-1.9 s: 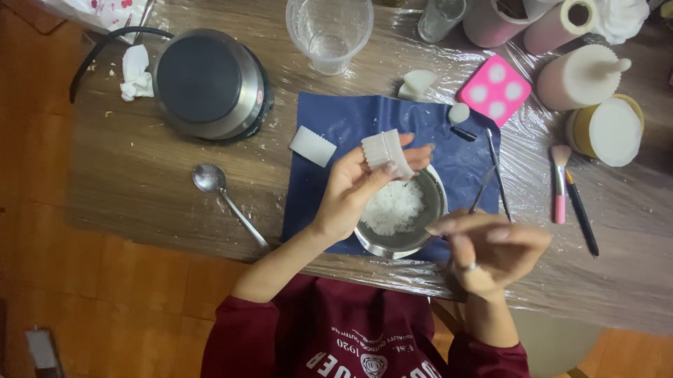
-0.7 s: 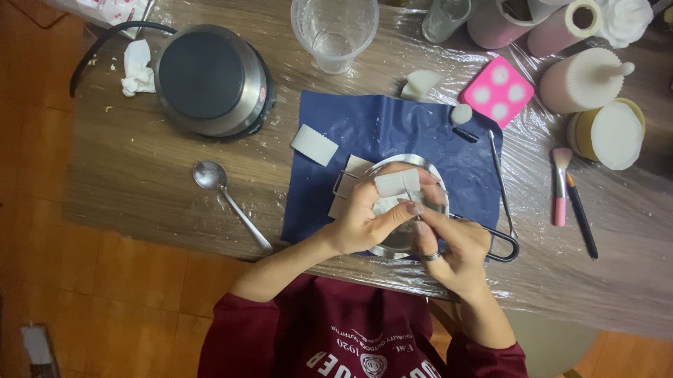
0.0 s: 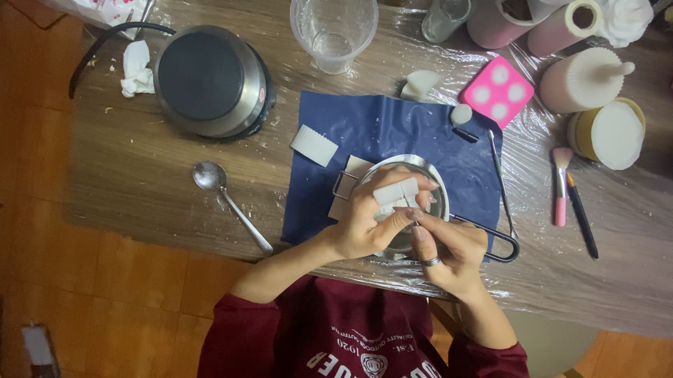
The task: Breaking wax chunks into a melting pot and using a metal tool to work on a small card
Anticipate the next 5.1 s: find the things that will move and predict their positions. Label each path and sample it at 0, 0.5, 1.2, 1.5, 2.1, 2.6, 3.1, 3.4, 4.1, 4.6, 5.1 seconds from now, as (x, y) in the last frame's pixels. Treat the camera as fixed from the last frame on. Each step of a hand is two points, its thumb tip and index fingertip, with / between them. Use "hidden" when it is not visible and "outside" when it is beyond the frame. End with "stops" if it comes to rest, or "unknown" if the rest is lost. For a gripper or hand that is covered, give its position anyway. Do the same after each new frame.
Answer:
white ribbed wax piece: (396, 192) (403, 203) (411, 210) (412, 211) (415, 213) (415, 214) (412, 213) (407, 210) (396, 205) (406, 215) (415, 219)
thin metal carving tool: (409, 208) (413, 214) (419, 216) (420, 218) (424, 219) (425, 220) (423, 219) (414, 218) (412, 218) (415, 221) (421, 223)
left hand: (423, 210)/(432, 183) (430, 222)/(431, 193) (432, 231)/(430, 193) (428, 228)/(430, 195) (426, 225)/(431, 192) (425, 219)/(433, 190) (424, 216)/(435, 190) (416, 217)/(431, 191) (422, 232)/(429, 185) (426, 232)/(434, 203) (432, 236)/(436, 203)

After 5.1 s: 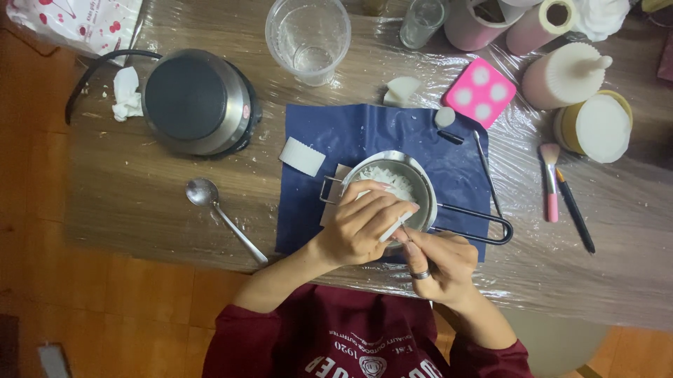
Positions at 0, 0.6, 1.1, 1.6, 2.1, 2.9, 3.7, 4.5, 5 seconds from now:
left hand: (412, 241)/(416, 207) (414, 230)/(414, 202) (409, 230)/(414, 202) (407, 233)/(412, 202) (401, 230)/(408, 201) (402, 224)/(408, 197) (405, 226)/(418, 199) (401, 235)/(422, 208) (410, 221)/(426, 197)

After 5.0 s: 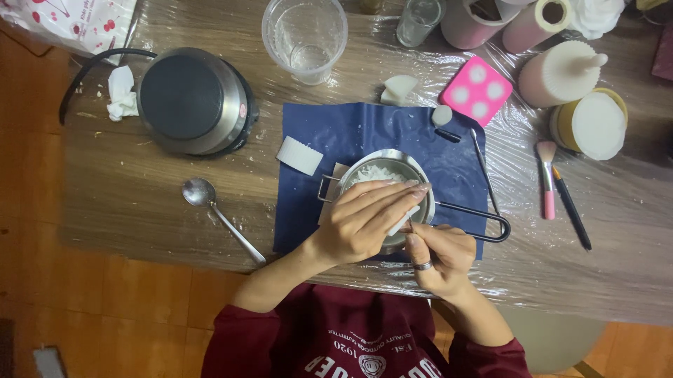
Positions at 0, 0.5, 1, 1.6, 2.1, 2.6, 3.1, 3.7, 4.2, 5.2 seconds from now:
white ribbed wax piece: (403, 220) (404, 221) (405, 221) (392, 205) (381, 191) (383, 193) (397, 201) (384, 188) (385, 197) (393, 194)
thin metal carving tool: (410, 227) (414, 226) (415, 225) (405, 220) (395, 216) (398, 209) (407, 212) (402, 212) (399, 212) hidden
left hand: (409, 217)/(425, 194) (407, 208)/(425, 194) (407, 210)/(423, 194) (416, 217)/(432, 203) (379, 209)/(415, 168) (394, 207)/(418, 175) (403, 209)/(414, 188) (391, 203)/(403, 185) (396, 208)/(410, 185) (399, 208)/(403, 199)
right hand: (414, 234)/(400, 235) (418, 234)/(404, 237) (418, 234)/(402, 236) (435, 246)/(419, 243) (397, 231)/(379, 223) (402, 225)/(388, 215) (412, 227)/(397, 220) (419, 228)/(400, 224) (402, 226)/(387, 229) (423, 228)/(402, 235)

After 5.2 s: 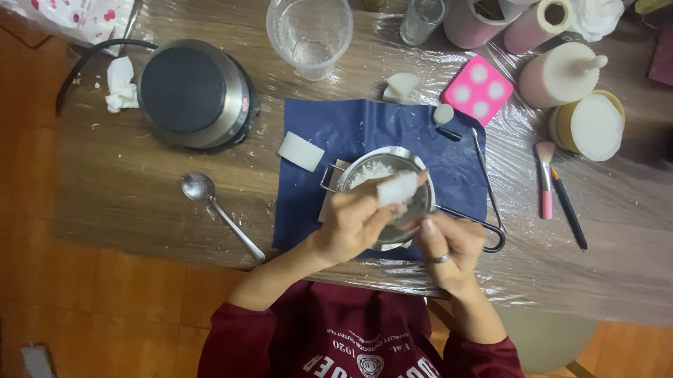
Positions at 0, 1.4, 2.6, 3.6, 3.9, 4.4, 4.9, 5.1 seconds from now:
white ribbed wax piece: (397, 189) (395, 192) (391, 189) (389, 193) (406, 200) (393, 193) stops
left hand: (403, 203)/(407, 194) (408, 199)/(409, 199) (397, 201)/(399, 198) (398, 202)/(405, 205) (415, 208)/(426, 207) (399, 206)/(402, 206) (392, 203)/(394, 206) (399, 199)/(400, 207)
right hand: (426, 224)/(404, 231) (408, 230)/(389, 227) (398, 225)/(383, 230) (401, 229)/(387, 233) (414, 227)/(398, 232) (404, 227)/(389, 235) (398, 227)/(385, 235) (397, 225)/(386, 236)

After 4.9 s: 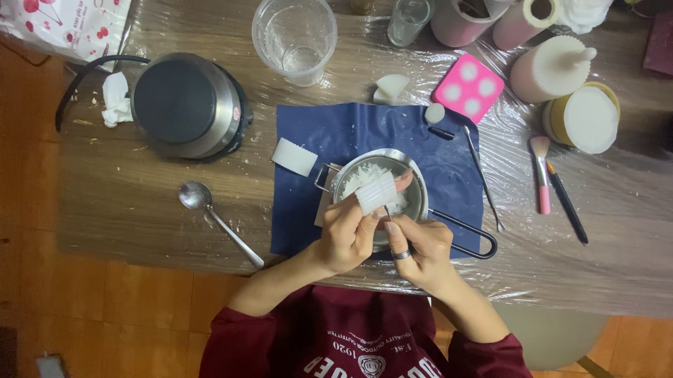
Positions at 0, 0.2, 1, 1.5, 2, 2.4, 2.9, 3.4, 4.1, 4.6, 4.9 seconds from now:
white ribbed wax piece: (375, 193) (375, 193) (371, 190) (370, 190) (369, 189) (368, 186) (367, 184) (367, 182) (366, 187) stops
left hand: (381, 205)/(384, 208) (386, 201)/(388, 209) (385, 197)/(392, 206) (381, 198)/(391, 204) (380, 198)/(390, 207) (381, 199)/(392, 205) (386, 198)/(405, 194) (383, 199)/(404, 180) (385, 198)/(403, 190) stops

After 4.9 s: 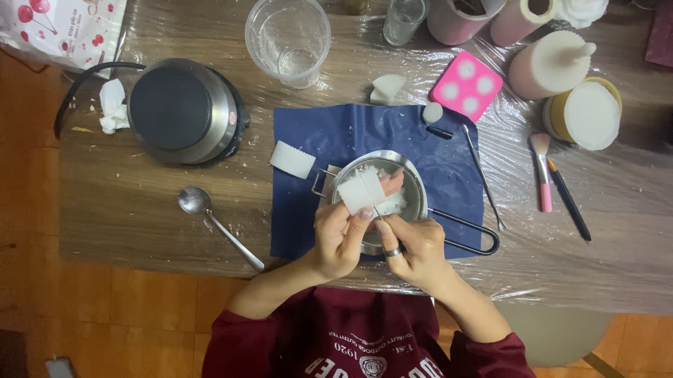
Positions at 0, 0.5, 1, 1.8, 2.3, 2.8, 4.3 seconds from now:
white ribbed wax piece: (361, 191) (362, 190) (365, 195) (369, 199) (374, 203) (346, 179) (368, 200)
left hand: (379, 202)/(396, 196) (378, 205)/(394, 197) (379, 204)/(393, 197) (380, 208)/(389, 188) (381, 213)/(392, 195) (345, 192)/(378, 176) (369, 209)/(380, 207)
right hand: (382, 226)/(382, 244) (382, 224)/(385, 245) (381, 223)/(385, 245) (383, 222)/(386, 247) (385, 222)/(387, 245) (385, 228)/(370, 238) (391, 228)/(373, 233)

